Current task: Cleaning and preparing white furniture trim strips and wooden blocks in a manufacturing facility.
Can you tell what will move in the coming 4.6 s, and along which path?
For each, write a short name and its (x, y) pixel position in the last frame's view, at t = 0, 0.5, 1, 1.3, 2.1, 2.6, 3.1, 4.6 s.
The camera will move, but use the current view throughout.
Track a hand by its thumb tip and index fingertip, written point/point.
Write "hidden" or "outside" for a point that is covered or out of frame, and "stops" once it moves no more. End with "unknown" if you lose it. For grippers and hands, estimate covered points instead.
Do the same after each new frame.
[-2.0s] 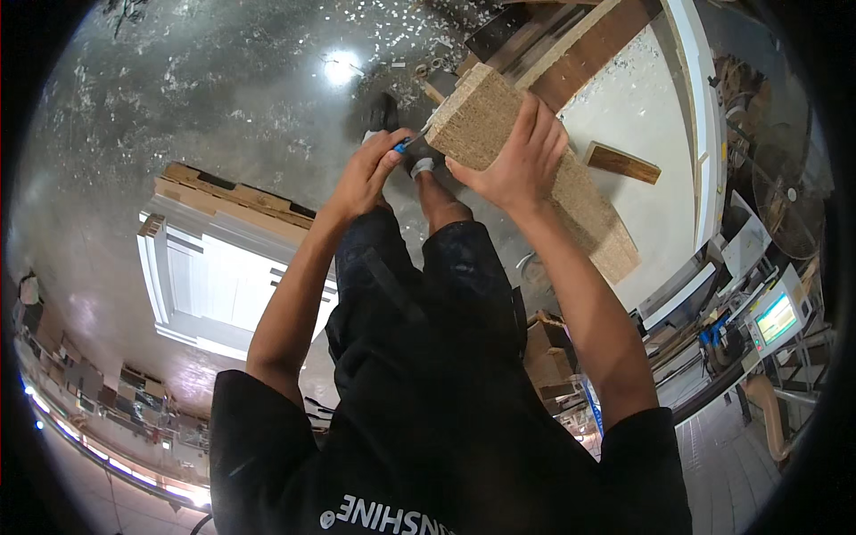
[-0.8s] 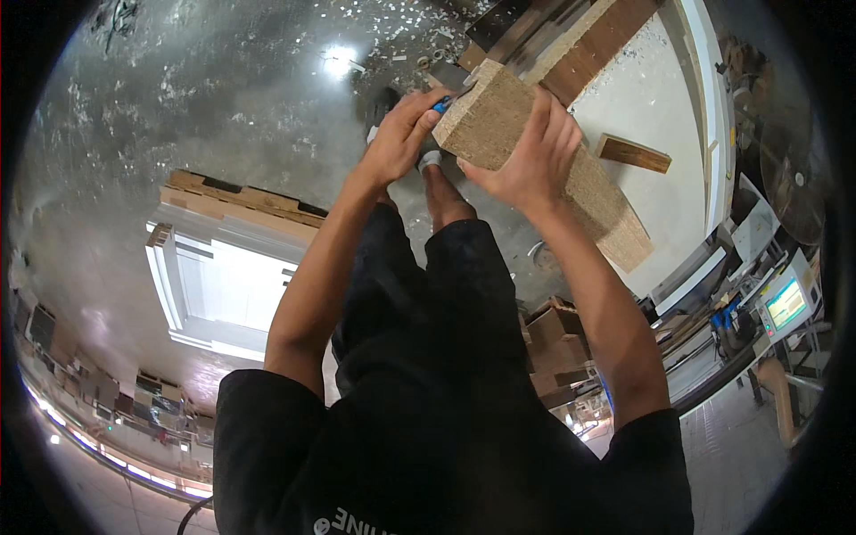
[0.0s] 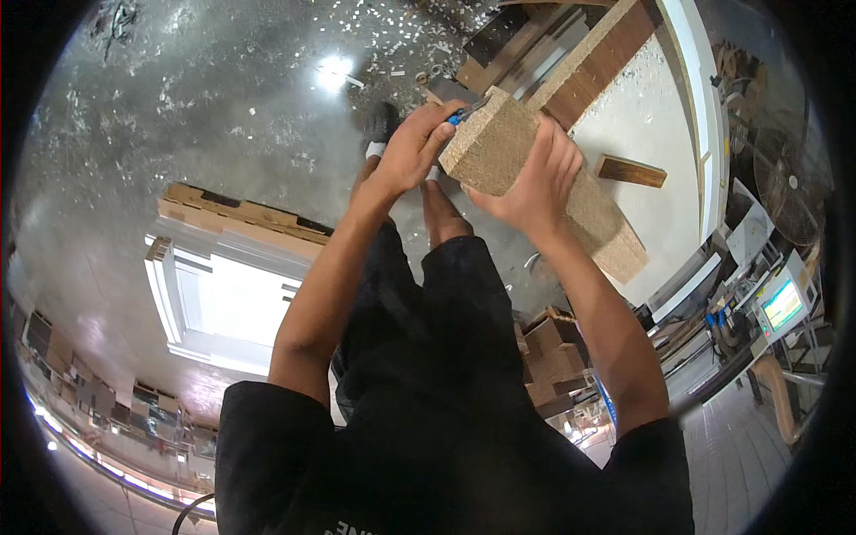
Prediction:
thick stack of white-edged chipboard strips: (564, 190) (566, 195) (569, 203) (580, 209) (577, 196) (571, 189) (580, 237) (633, 284)
blue utility knife: (457, 118) (454, 83) (384, 92) (609, 109) (603, 121) stops
left hand: (456, 124)/(465, 103) (451, 90)/(460, 77) (381, 103)/(390, 80) (576, 96)/(587, 76) (540, 221)/(606, 194) (539, 210)/(598, 189) (575, 273)/(598, 226) (642, 303)/(638, 278)
right hand: (473, 179)/(540, 113) (474, 181)/(541, 113) (454, 170)/(531, 106) (452, 171)/(535, 118) (568, 262)/(570, 255) (569, 271)/(566, 262) (606, 273)/(590, 251) (575, 335)/(573, 316)

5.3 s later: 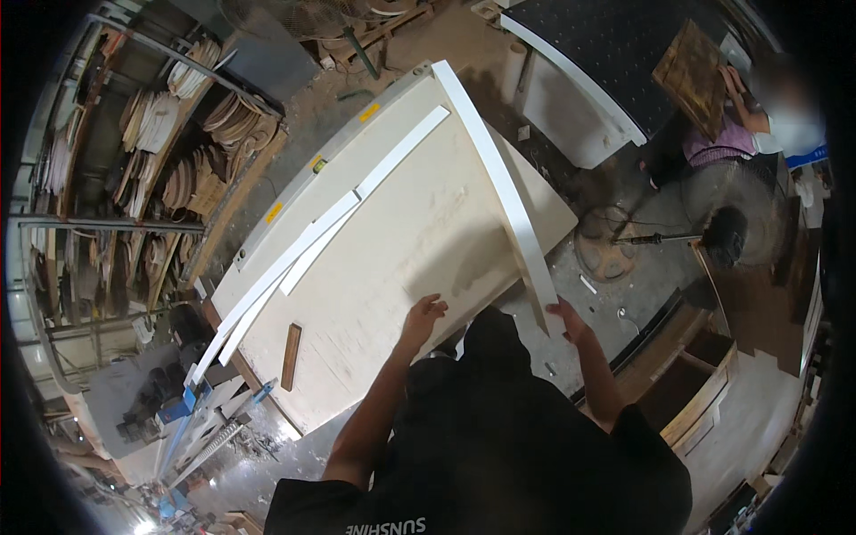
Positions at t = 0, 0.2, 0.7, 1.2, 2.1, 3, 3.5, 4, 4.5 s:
thick stack of white-edged chipboard strips: (506, 191) (509, 190) (515, 187) (514, 196) (500, 191) (478, 204) stops
small brown wooden block: (290, 357) (290, 357) (290, 357) (290, 357) (290, 357) (290, 357) (300, 358) (345, 355) (344, 363)
bundle of white-edged trim strips: (358, 198) (358, 198) (358, 198) (358, 198) (350, 211) (377, 249) (376, 256) (378, 258) (328, 315)
left hand: (444, 304)/(442, 296) (436, 301)/(435, 293) (438, 297)/(429, 286) (467, 280)/(458, 266) (358, 219)/(343, 203) (376, 268)/(357, 248) (322, 368)/(292, 350) (351, 361)/(337, 352) (277, 408)/(271, 405)
right hand: (548, 307)/(548, 293) (556, 300)/(555, 288) (576, 306)/(573, 295) (563, 318)/(559, 305) (566, 309)/(562, 300) (583, 271)/(577, 268) (560, 212)/(561, 198) (396, 263)/(368, 244) (341, 313)/(325, 300)

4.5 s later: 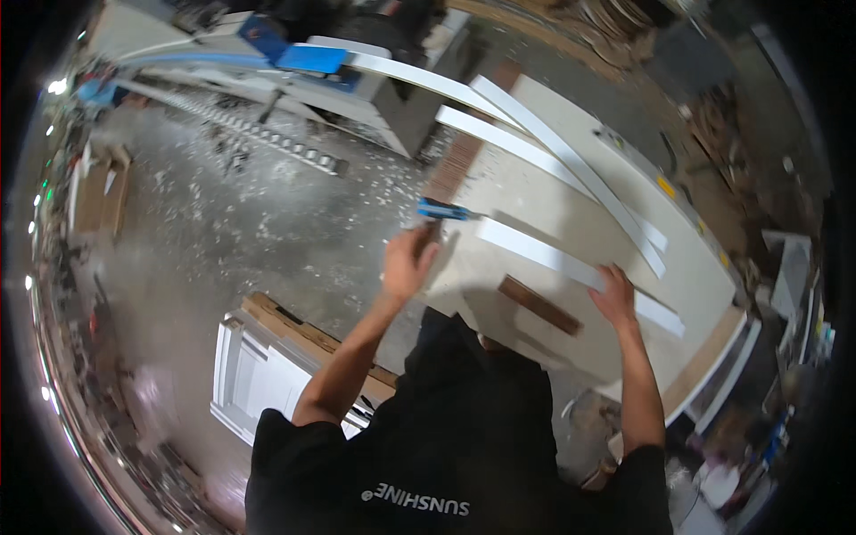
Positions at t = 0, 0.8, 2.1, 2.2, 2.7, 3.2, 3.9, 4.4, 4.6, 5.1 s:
bundle of white-edged trim strips: (586, 274) (536, 277) (575, 302) (566, 298) (571, 297) (589, 306) (582, 303) (566, 294) (567, 298) (582, 301)
pair of white-edged trim strips: (575, 163) (575, 163) (575, 163) (575, 163) (594, 202) (597, 220) (575, 307) (564, 297) (565, 300) (593, 305)
white-edged trim strip: (421, 79) (421, 79) (421, 79) (421, 79) (421, 79) (421, 79) (421, 79) (421, 79) (421, 79) (572, 164)
left hand: (439, 248)/(428, 231) (411, 235)/(398, 235) (493, 253)/(510, 223) (520, 225)/(536, 190) (566, 195)/(578, 173) (574, 217)/(587, 198) (538, 303)/(552, 273) (494, 270)/(503, 248) (518, 284)/(525, 244) (588, 189)/(597, 165)
right hand: (593, 290)/(600, 267) (534, 291)/(542, 264) (607, 322)/(612, 307) (606, 320)/(611, 307) (604, 315)/(605, 307) (600, 322)/(613, 305) (616, 330)/(624, 310) (623, 333)/(630, 310) (615, 338)/(633, 309) (594, 376)/(610, 367)

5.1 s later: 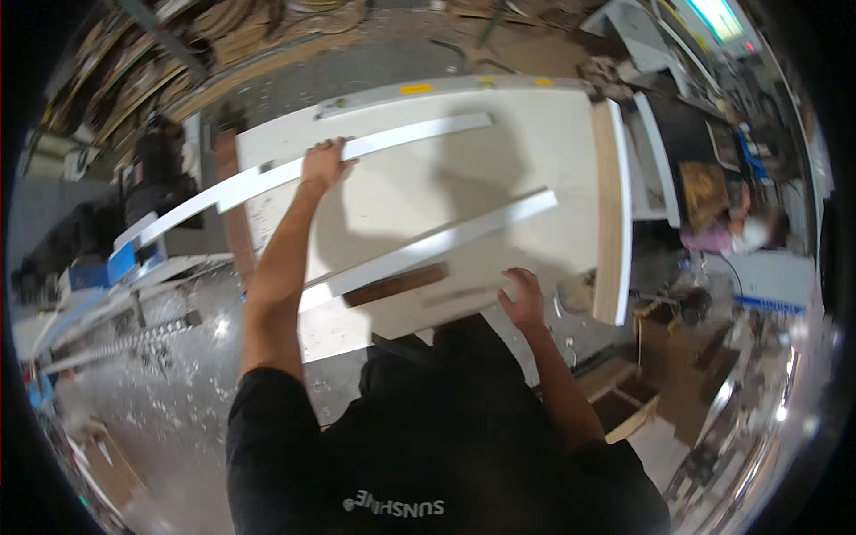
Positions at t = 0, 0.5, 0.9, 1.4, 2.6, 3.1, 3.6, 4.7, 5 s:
bundle of white-edged trim strips: (428, 249) (431, 257) (413, 255) (411, 257) (416, 257) (414, 258) (410, 255) (405, 236) (417, 235)
white-edged trim strip: (350, 148) (418, 254) (374, 276) (378, 274) hidden hidden hidden hidden hidden
white-edged trim strip: (187, 210) (187, 210) (187, 210) (187, 210) (434, 259) (430, 259) (420, 259) hidden hidden
left hand: (353, 164)/(344, 140) (405, 270)/(392, 245) (360, 283)/(356, 263) (307, 267)/(280, 247) (486, 243)/(487, 214) (469, 248)/(466, 210) (272, 320)/(249, 330) (287, 294)/(274, 294) (293, 286)/(277, 287)
right hand: (501, 292)/(507, 273) (457, 281)/(460, 245) (477, 241)/(462, 223) (470, 249)/(458, 219) (484, 289)/(475, 271) (443, 302)/(446, 291) (523, 208)/(552, 192) (537, 182)/(539, 181) (545, 186)/(541, 189)

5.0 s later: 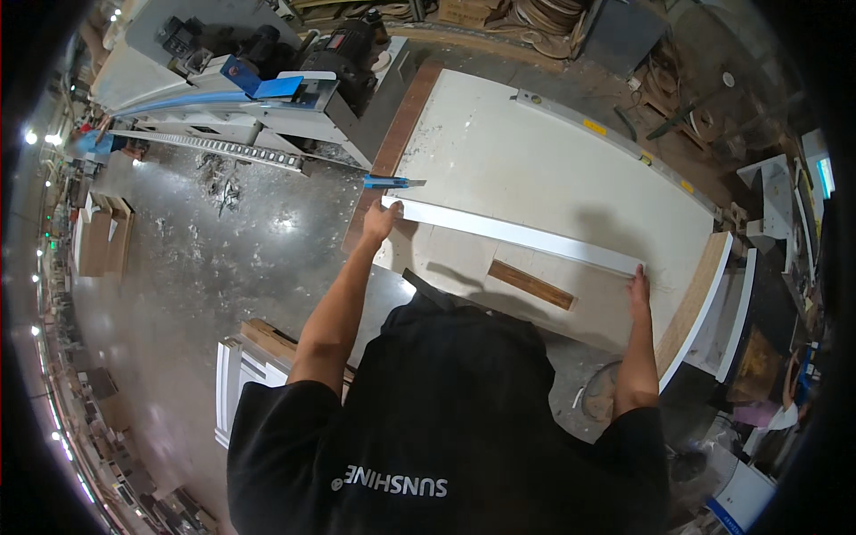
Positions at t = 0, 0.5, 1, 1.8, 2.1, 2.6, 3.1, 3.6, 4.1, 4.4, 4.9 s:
bundle of white-edged trim strips: (519, 235) (507, 237) (506, 238) (528, 246) (524, 244) (517, 242) (516, 251) (579, 160) (449, 190) (451, 236) (463, 240)
left hand: (398, 204)/(381, 198) (379, 201)/(374, 202) (386, 206)/(383, 203) (404, 243)/(410, 202) (411, 232)/(413, 209) (401, 225)/(414, 215) (392, 240)/(410, 231) (422, 252)/(447, 218) (336, 140)/(358, 136) (357, 215)/(368, 217) (412, 268)/(408, 262)
right hand: (639, 261)/(633, 265) (626, 260)/(618, 261) (584, 267)/(573, 271) (440, 223)/(438, 228) (427, 214)/(417, 215) (428, 220)/(429, 216) (476, 243)/(484, 234) (524, 186)/(545, 186) (495, 226)/(507, 183) (485, 253)/(482, 215) (514, 277)/(536, 245)

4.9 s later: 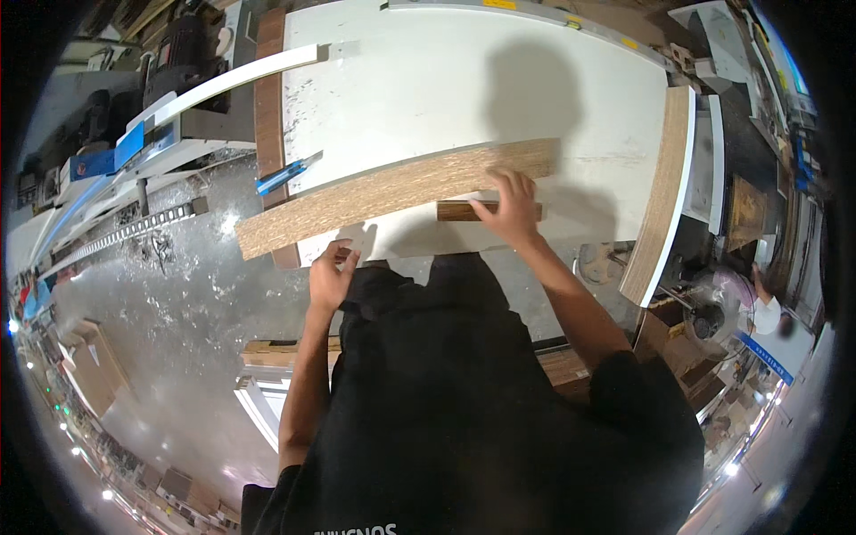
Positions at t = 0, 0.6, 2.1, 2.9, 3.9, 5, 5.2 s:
small brown wooden block: (481, 210) (432, 230) (263, 240) (272, 243) (263, 224) (259, 235) (258, 235)
bundle of white-edged trim strips: (399, 189) (399, 189) (409, 179) (367, 194) (368, 208) (377, 203) (380, 203)
left hand: (355, 252)/(348, 245) (430, 250)/(428, 207) (247, 247)/(250, 235) (245, 249)/(263, 241) (243, 243)/(245, 224) stops
right hand: (468, 209)/(479, 167) (468, 236)/(454, 211) (547, 141)/(560, 133) (285, 252)/(262, 211) (289, 255)/(264, 220) (282, 251)/(261, 218) (281, 252)/(260, 218)

